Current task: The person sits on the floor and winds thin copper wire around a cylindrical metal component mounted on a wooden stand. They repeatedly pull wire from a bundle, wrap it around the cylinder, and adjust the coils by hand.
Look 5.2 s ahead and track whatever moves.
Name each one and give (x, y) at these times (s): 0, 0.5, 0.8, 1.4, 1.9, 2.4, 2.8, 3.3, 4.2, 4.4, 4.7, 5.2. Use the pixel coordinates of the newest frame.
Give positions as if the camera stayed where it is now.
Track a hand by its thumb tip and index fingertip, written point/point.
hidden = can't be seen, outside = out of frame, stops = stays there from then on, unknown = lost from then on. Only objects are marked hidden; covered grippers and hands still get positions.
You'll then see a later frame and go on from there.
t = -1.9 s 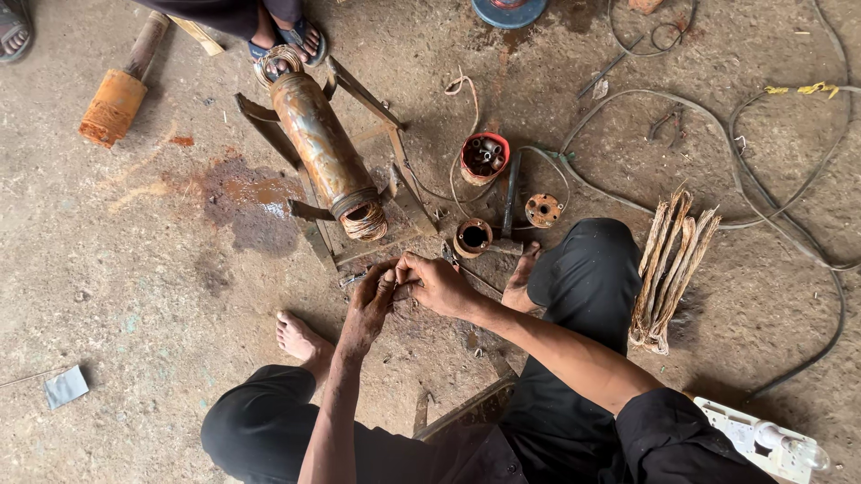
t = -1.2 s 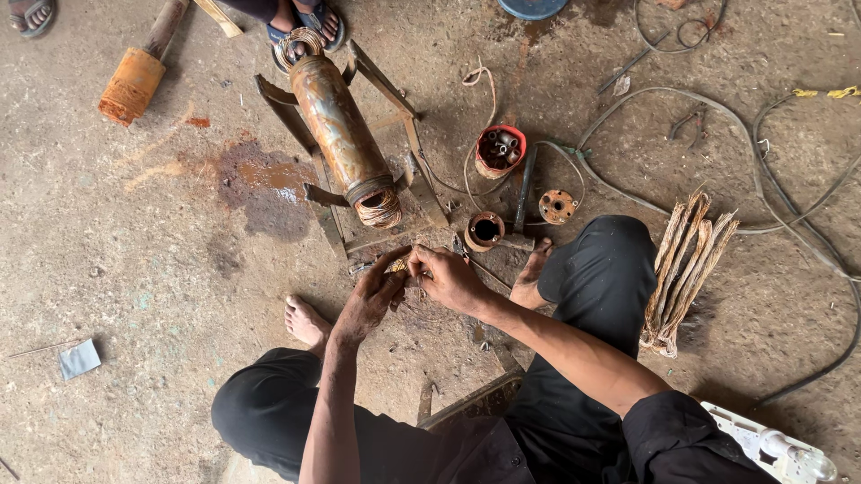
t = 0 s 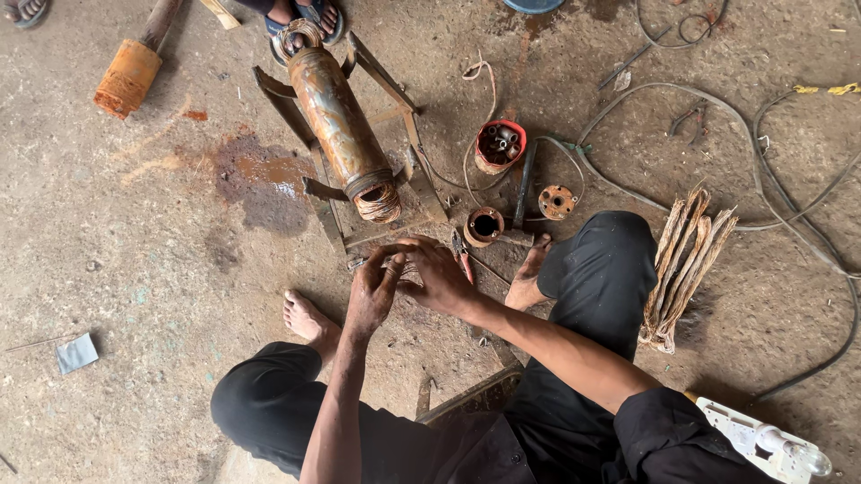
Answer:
coiled bundle of copper wire: (396, 266) (390, 259) (390, 260) (391, 260) (399, 261) (402, 259) (399, 261) (383, 231) (389, 218) (395, 217) stops
left hand: (402, 257)/(405, 247) (386, 256)/(381, 241) (379, 243)/(377, 252) (378, 249)/(376, 274) (401, 253)/(408, 273) (408, 254)/(403, 280) (416, 249)/(404, 266) (390, 222)/(395, 223) (403, 213)/(404, 219) (417, 211)/(410, 221) (410, 203)/(422, 227) (419, 208)/(419, 210)
right hand: (396, 286)/(396, 244) (400, 277)/(403, 279) (408, 261)/(407, 279) (409, 254)/(409, 278) (414, 250)/(415, 274) (426, 239)/(424, 226) (410, 211)/(409, 197) (403, 216)/(404, 208) (399, 222)/(401, 207) (395, 224)/(393, 214) (403, 220)/(391, 212) (412, 220)/(396, 212)

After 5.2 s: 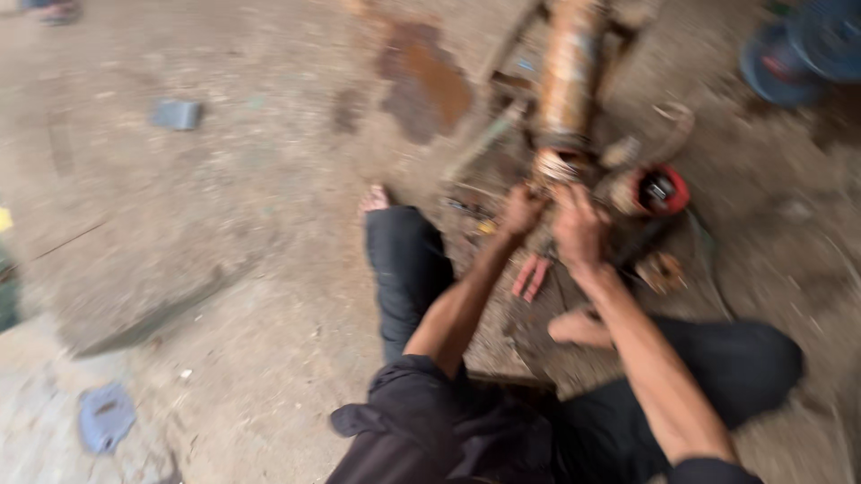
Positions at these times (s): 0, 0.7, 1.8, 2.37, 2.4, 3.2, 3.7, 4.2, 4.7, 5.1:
coiled bundle of copper wire: (531, 192) (533, 191) (536, 194) (519, 222) (520, 221) (542, 215) (476, 177) (501, 193) (488, 179) (493, 181)
long copper wire strands: hidden (558, 246) (571, 375) (769, 467) (738, 454) hidden hidden hidden hidden hidden
left hand: (552, 197)/(547, 198) (565, 192)/(543, 210) (562, 195)/(543, 208) (528, 181)/(547, 224) (526, 179)/(547, 225) (540, 182)/(550, 223) (505, 171)/(516, 194) stops
right hand: (569, 206)/(560, 189) (563, 288)/(560, 275) (613, 460)/(603, 441) (818, 446)/(795, 427) (830, 433)/(807, 415) (572, 192)/(561, 179) (567, 200)/(575, 188) (558, 195)/(565, 186) (570, 199)/(569, 187) (570, 198)/(567, 187)

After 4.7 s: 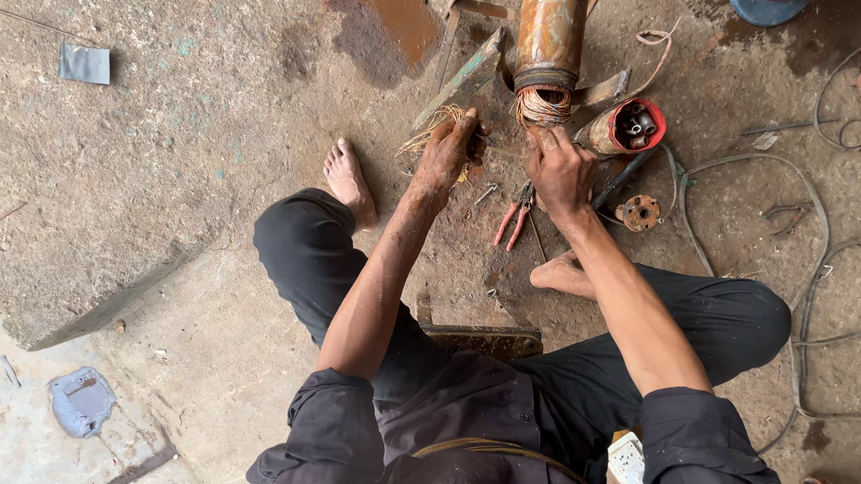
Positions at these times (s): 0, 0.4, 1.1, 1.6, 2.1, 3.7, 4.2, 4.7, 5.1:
coiled bundle of copper wire: (451, 125) (456, 127) (454, 129) (451, 128) (470, 152) (460, 141) (453, 141) (462, 140) (449, 131)
long copper wire strands: hidden hidden hidden hidden hidden (542, 207) (556, 235) (571, 266) (584, 293)
left hand: (469, 111)/(483, 137) (473, 111)/(486, 139) (477, 113)/(489, 141) (490, 123)/(489, 145) (526, 134)/(517, 147) (527, 119)/(506, 147) (516, 110)/(501, 141) (513, 126)/(511, 137) (498, 132)/(497, 144)
right hand: (539, 143)/(538, 131) (539, 143)/(536, 131) (531, 137)/(538, 128) (530, 135)/(538, 131) (530, 156)/(542, 135) (542, 259)/(540, 259) unknown

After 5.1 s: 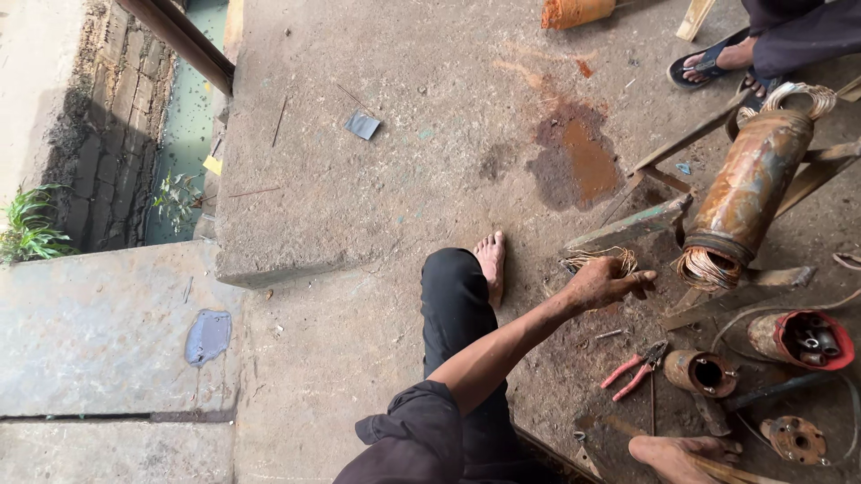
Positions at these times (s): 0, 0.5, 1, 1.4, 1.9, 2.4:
coiled bundle of copper wire: (605, 261) (623, 253) (650, 288) (667, 319) (650, 297) (664, 325)
long copper wire strands: (700, 461) (767, 379) (699, 342) hidden hidden hidden
left hand: (653, 279)/(647, 290) (656, 260)/(659, 272) (682, 276)/(678, 325) (692, 288)/(675, 337) (680, 297)/(665, 336) (675, 340)/(682, 343)
right hand: (763, 419)/(751, 410) (852, 430)/(833, 415) (708, 353)/(705, 344) (689, 341)/(695, 326) (706, 339)/(730, 305) (629, 338)/(686, 305)

